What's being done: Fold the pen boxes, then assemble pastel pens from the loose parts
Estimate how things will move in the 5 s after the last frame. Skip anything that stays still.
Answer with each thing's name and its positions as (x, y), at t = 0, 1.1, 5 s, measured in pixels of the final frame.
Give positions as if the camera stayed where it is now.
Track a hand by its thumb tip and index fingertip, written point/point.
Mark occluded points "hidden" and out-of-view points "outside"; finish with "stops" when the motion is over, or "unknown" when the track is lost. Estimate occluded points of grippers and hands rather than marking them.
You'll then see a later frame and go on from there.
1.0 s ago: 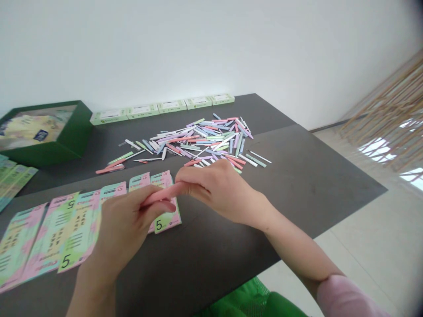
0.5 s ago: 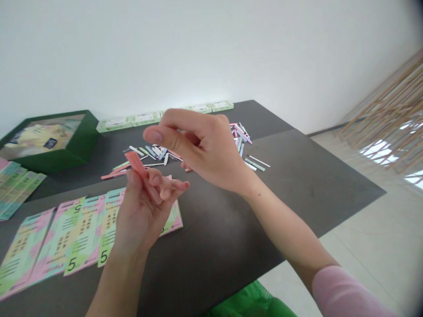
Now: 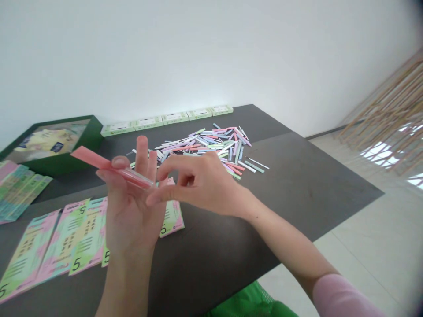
pink pen barrel with clear clip: (114, 168) (153, 172) (113, 244)
left hand: (113, 163)/(147, 153) (161, 171)/(155, 176) (115, 253)/(124, 225)
right hand: (147, 191)/(157, 186) (218, 148)/(199, 167) (197, 180)/(192, 178)

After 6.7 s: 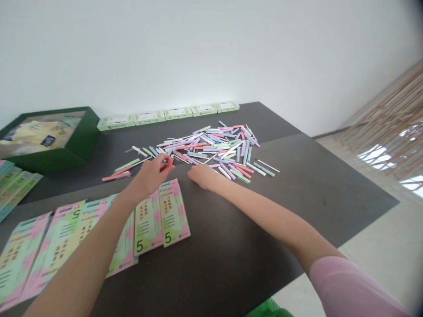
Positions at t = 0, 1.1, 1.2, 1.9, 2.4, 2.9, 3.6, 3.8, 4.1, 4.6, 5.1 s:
pink pen barrel with clear clip: (167, 163) (176, 170) stops
pink pen barrel with clear clip: (243, 173) (243, 173) (243, 172) (240, 175) (249, 154) (207, 206) (222, 212) (223, 213) (218, 210) (179, 187) (194, 190)
left hand: (172, 164)/(170, 164) (246, 173)/(246, 165) (248, 173)/(248, 166) (249, 176)/(248, 169) (254, 156)/(249, 154) (215, 204)/(216, 202) (229, 207)/(221, 209) (231, 204)/(225, 199) (222, 205)/(219, 186) unknown
right hand: (188, 185)/(188, 177) (293, 169)/(287, 172) (295, 171)/(288, 173) (283, 175)/(277, 178) (289, 162)/(281, 164) (224, 194)/(221, 207) (221, 183)/(218, 198) (228, 185)/(212, 194) (230, 189)/(197, 170) (276, 140)/(242, 137) (270, 167)/(249, 162)

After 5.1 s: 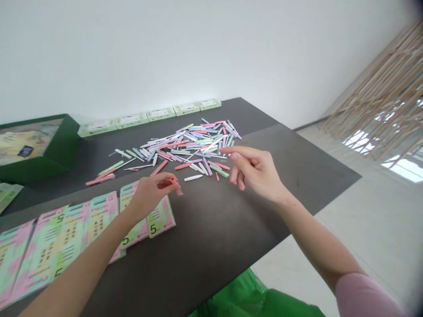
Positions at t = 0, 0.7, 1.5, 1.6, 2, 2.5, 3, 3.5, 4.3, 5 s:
pink pen barrel with clear clip: (174, 185) (150, 154) (170, 165) (170, 164) (157, 160) (174, 176) (179, 164) (162, 166) (136, 173) (116, 185)
left hand: (182, 186)/(178, 186) (151, 151)/(141, 148) (175, 165)/(170, 162) (175, 164)/(169, 162) (169, 163)/(161, 166) (181, 181)/(179, 177) (184, 159)/(180, 163) (170, 163)/(162, 159) (147, 166)/(134, 165) (147, 193)/(138, 170)
right hand: (230, 154)/(216, 152) (213, 157)/(203, 171) (203, 154)/(177, 152) (201, 157)/(176, 153) (203, 161)/(186, 164) (231, 164)/(221, 170) (216, 158)/(198, 160) (204, 151)/(178, 147) (159, 194)/(157, 185) (138, 191)/(141, 195)

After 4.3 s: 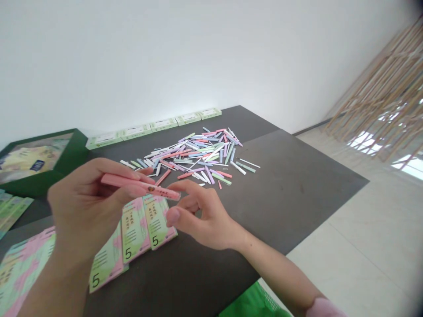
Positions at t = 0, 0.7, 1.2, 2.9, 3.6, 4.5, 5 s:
pink pen barrel with clear clip: (163, 177) (163, 177) (163, 177) (163, 177) (164, 176) (166, 175) (162, 156)
pink pen barrel with clear clip: (141, 187) (117, 200) (63, 250) hidden (176, 178) (175, 184) (175, 184)
left hand: (151, 181)/(139, 180) (151, 206)/(143, 184) (82, 244)/(88, 258) unknown
right hand: (163, 207)/(161, 197) (143, 205)/(146, 207) (155, 174)/(154, 181) (176, 184)/(161, 188) (219, 177)/(218, 192) (197, 212)/(197, 212) (216, 207)/(212, 198)

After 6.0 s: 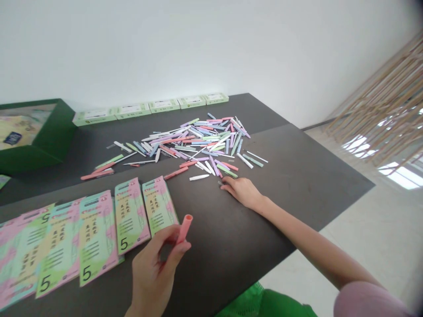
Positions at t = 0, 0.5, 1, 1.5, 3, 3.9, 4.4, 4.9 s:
pink pen barrel with clear clip: (183, 232) (174, 224) (168, 228) (182, 227) (183, 191) hidden (103, 246) (133, 277)
small pink pen plunger: (220, 182) (215, 187) (195, 212) hidden hidden hidden hidden hidden
left hand: (185, 238)/(180, 235) (171, 226)/(175, 221) (161, 229)/(164, 224) (184, 226)/(191, 230) (191, 192)/(187, 196) (156, 120)/(162, 142) (118, 228)/(117, 242) (149, 279)/(142, 288)
right hand: (221, 187)/(222, 183) (218, 187)/(216, 188) (218, 197)/(203, 208) (163, 207)/(186, 220) (247, 149)/(237, 156) (237, 137)/(215, 162) (230, 147)/(229, 154) (227, 160)/(226, 164)

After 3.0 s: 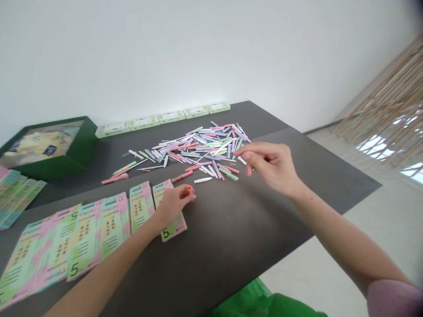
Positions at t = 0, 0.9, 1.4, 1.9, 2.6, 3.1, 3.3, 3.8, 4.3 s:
pink pen barrel with clear clip: (188, 191) (159, 149) (127, 229) (147, 262) hidden hidden hidden (161, 166) (185, 169)
left hand: (196, 193)/(192, 197) (168, 134)/(171, 148) (137, 218)/(136, 229) (160, 266)/(154, 274) unknown
right hand: (240, 152)/(233, 158) (230, 143)/(215, 164) (232, 152)/(231, 158) (229, 163)/(228, 167) (202, 178)/(189, 178) (198, 181)/(190, 181) (195, 182)/(189, 181) (210, 182)/(211, 190) (229, 179)/(226, 187)

